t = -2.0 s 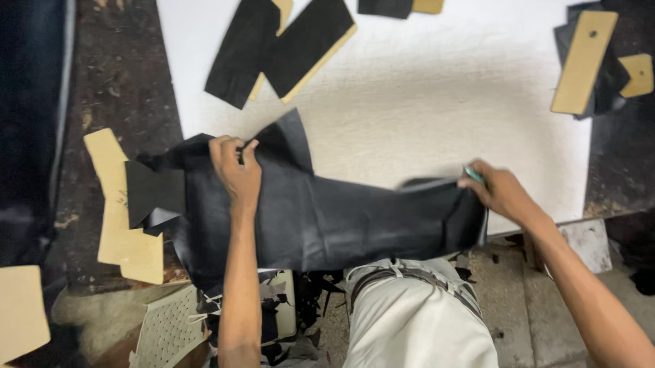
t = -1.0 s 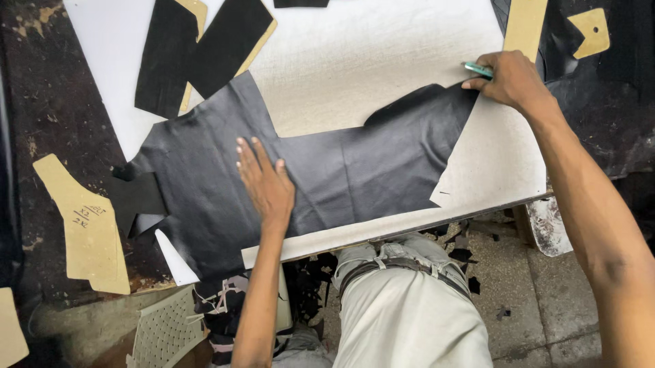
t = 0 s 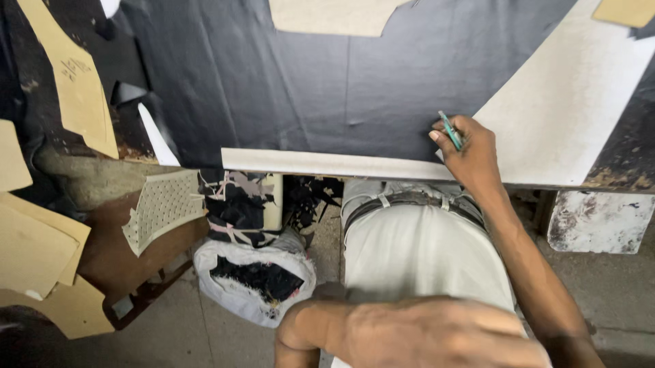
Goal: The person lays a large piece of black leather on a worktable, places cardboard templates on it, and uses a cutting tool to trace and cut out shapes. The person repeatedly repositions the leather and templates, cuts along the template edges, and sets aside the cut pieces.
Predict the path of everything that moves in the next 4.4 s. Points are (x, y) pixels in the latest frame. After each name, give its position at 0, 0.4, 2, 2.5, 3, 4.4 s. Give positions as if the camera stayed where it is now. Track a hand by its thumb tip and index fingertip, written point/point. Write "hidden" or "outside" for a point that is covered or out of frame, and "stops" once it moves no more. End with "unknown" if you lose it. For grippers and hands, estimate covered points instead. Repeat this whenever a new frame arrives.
large black leather sheet: (312, 87) (270, 82) stops
teal cutting knife: (450, 131) (469, 132) hidden (381, 102) (425, 192) (443, 166)
notched yellow cardboard template with a hole: hidden hidden hidden outside (286, 198) (363, 120)
left hand: (492, 367)/outside (278, 347)/(258, 339) (233, 140)/(212, 121) (283, 137)/(264, 105) (241, 200)/(233, 188) (301, 158)/(300, 145)

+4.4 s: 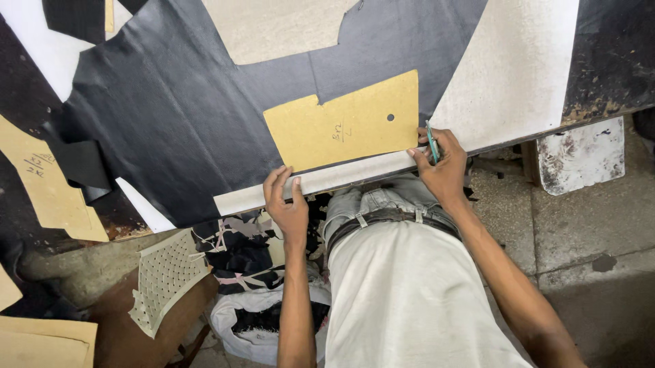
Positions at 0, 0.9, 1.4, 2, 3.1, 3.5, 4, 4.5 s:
teal cutting knife: (433, 145) (443, 156) (439, 149) (418, 90) (430, 151) (448, 114) (449, 37) (498, 75)
left hand: (296, 179)/(291, 168) (289, 183)/(288, 179) (286, 183)/(285, 177) (400, 148)/(405, 94) (405, 149)/(402, 89) (403, 146)/(398, 87) (402, 145)/(399, 83) (397, 142)/(396, 90)
right hand: (411, 152)/(419, 131) (416, 154)/(420, 147) (417, 153)/(418, 145) (418, 105)/(428, 81) (438, 179)/(441, 154) (466, 141)/(465, 133) (426, 55)/(438, 63) (502, 87)/(482, 95)

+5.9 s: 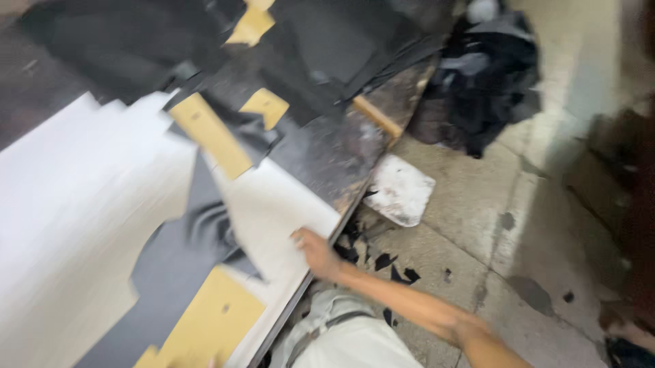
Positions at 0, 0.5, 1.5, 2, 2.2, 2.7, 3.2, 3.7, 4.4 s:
teal cutting knife: hidden (182, 321) (207, 293) (226, 256) (254, 322) outside outside (284, 336) (281, 285)
notched yellow cardboard template with a hole: (205, 332) (205, 332) (205, 332) (205, 332) (205, 332) (205, 332) (205, 332) (205, 332) (201, 350)
left hand: (229, 322)/(180, 322) (233, 340)/(166, 361) (241, 340)/(176, 361) (233, 338)/(163, 362) (212, 341)/(167, 350) (201, 341)/(176, 338) (210, 344)/(185, 344) (194, 343)/(182, 342) outside
right hand: (305, 245)/(288, 234) (224, 302)/(174, 312) (235, 274)/(196, 286) (264, 240)/(220, 244) (280, 319)/(252, 313) outside outside (303, 351)/(294, 334) (275, 304)/(269, 290)

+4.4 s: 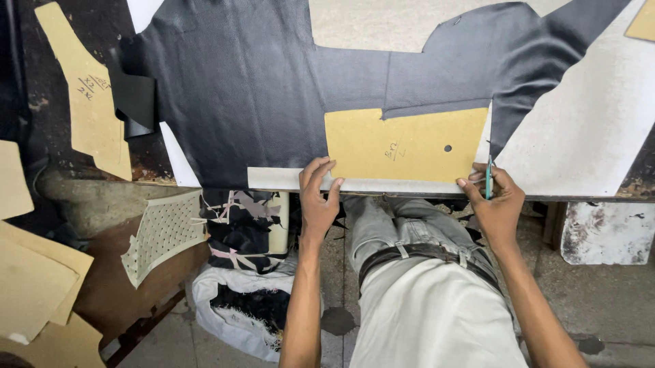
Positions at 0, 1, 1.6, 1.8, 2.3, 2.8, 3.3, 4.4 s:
large black leather sheet: (302, 92) (302, 92) (302, 92) (302, 92) (302, 92) (302, 92) (301, 87) (315, 80)
teal cutting knife: (488, 178) (500, 189) (356, 118) (355, 118) (413, 115) (469, 117) (462, 55) (371, 72)
notched yellow cardboard template with a hole: (403, 145) (409, 149) (403, 147) (403, 147) (403, 147) (406, 145) (400, 146) (399, 175)
left hand: (340, 181)/(333, 164) (348, 188)/(344, 171) (400, 180)/(378, 139) (404, 180)/(384, 142) (400, 180)/(375, 137) (374, 148)/(328, 135) (344, 135)/(341, 141) (370, 169)/(360, 163)
right hand: (463, 182)/(472, 167) (475, 191)/(486, 173) (384, 134)/(356, 101) (381, 134)/(351, 101) (446, 131)/(414, 98) (476, 135)/(473, 103) (429, 88)/(463, 70) (353, 98)/(366, 90)

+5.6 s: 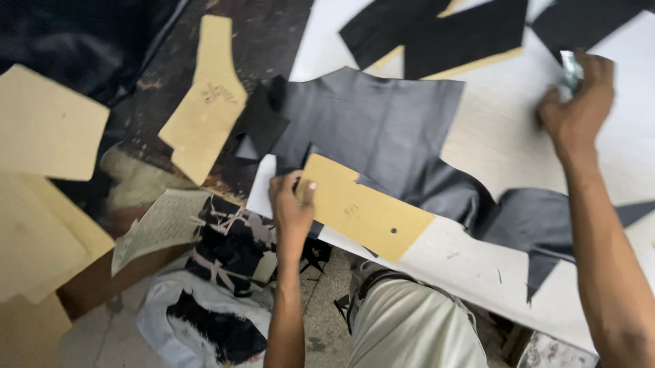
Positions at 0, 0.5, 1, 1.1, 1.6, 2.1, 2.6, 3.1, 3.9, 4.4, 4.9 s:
large black leather sheet: (414, 158) (414, 158) (414, 158) (414, 158) (414, 158) (414, 158) (414, 158) (414, 158) (414, 158) (414, 158) (410, 175)
teal cutting knife: (570, 72) hidden hidden hidden (436, 274) (409, 233) (409, 202) (552, 278) outside hidden hidden
notched yellow cardboard template with a hole: (363, 210) (367, 216) (337, 159) (316, 120) (347, 135) (347, 135) (347, 135) (369, 137) (351, 202) (247, 245) (27, 170)
black leather panel: (583, 22) (585, 138) (587, 271) (548, 310) (404, 292) (357, 234) (359, 206) (500, 274) outside hidden hidden
notched black leather panel: (353, 204) (334, 172) (371, 224) (371, 224) (371, 224) (368, 228) (365, 232) (480, 271) outside hidden hidden
left hand: (312, 187)/(302, 175) (342, 193)/(333, 192) (254, 174)/(266, 181) (238, 158)/(250, 161) (396, 278)/(409, 272) (324, 201)/(326, 194) (333, 141)/(309, 124) (348, 126)/(299, 112) (311, 191)/(302, 177) (202, 257)/(189, 249) (176, 180)/(166, 173)

